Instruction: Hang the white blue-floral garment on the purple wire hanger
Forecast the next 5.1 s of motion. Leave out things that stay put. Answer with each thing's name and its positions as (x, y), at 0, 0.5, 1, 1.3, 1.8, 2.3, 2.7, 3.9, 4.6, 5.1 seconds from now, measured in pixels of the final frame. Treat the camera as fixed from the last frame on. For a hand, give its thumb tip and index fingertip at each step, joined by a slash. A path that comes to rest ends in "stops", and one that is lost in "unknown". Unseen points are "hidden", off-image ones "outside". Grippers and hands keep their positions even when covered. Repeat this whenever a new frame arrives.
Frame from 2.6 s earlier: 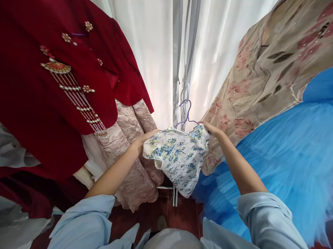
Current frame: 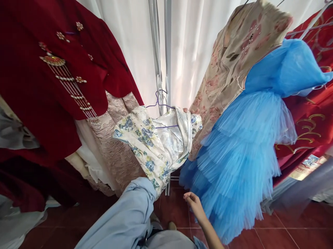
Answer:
white blue-floral garment: hidden (163, 157) (161, 156) (159, 150) (160, 145) (156, 143) (148, 139) (154, 142) (158, 184) (179, 186)
purple wire hanger: hidden hidden (163, 113) (163, 113) (163, 113) (163, 113) (163, 113) (155, 114) stops
right hand: (185, 195)/(185, 198) (172, 197)/(174, 196) (166, 174)/(166, 173) (161, 172)/(163, 176) (155, 172)/(159, 177) (152, 118)/(156, 124) (154, 115)/(156, 119) (160, 169)/(161, 174) (157, 180)/(158, 172) (202, 175)/(200, 176)

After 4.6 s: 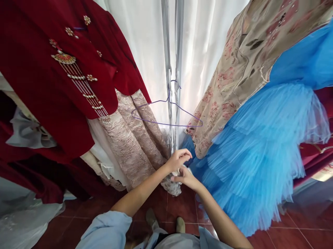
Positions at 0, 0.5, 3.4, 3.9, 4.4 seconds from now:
white blue-floral garment: (173, 183) (197, 187) (134, 168) (161, 158) (160, 148)
purple wire hanger: (168, 113) (168, 113) hidden (185, 116) (173, 110)
left hand: (190, 158)/(191, 158) (175, 179)/(170, 179) unknown
right hand: (171, 179)/(171, 170) (222, 176)/(218, 177) (185, 130)/(179, 130) (207, 125)/(204, 133) (198, 119)/(200, 126)

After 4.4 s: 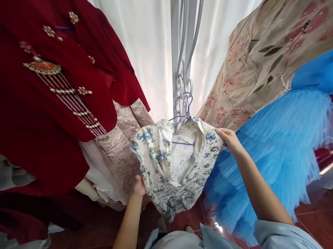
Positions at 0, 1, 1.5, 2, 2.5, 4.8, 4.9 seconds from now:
white blue-floral garment: (174, 166) (171, 154) (171, 162) (180, 151) (180, 149) (175, 158) (178, 165)
right hand: (215, 130)/(215, 136) (174, 176)/(175, 179) (174, 183)/(175, 186) (175, 184)/(176, 192) (181, 127)/(180, 133) (171, 168)/(173, 161) (167, 170)/(171, 158)

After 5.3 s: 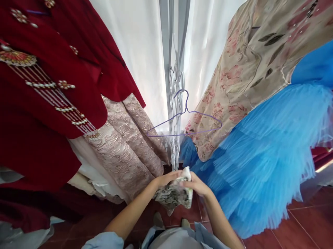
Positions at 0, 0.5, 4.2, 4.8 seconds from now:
white blue-floral garment: (175, 192) (202, 201) (172, 153) (167, 144)
right hand: (180, 185)/(178, 179) (231, 182)/(226, 175) (205, 147)/(211, 142) (167, 162)/(168, 163)

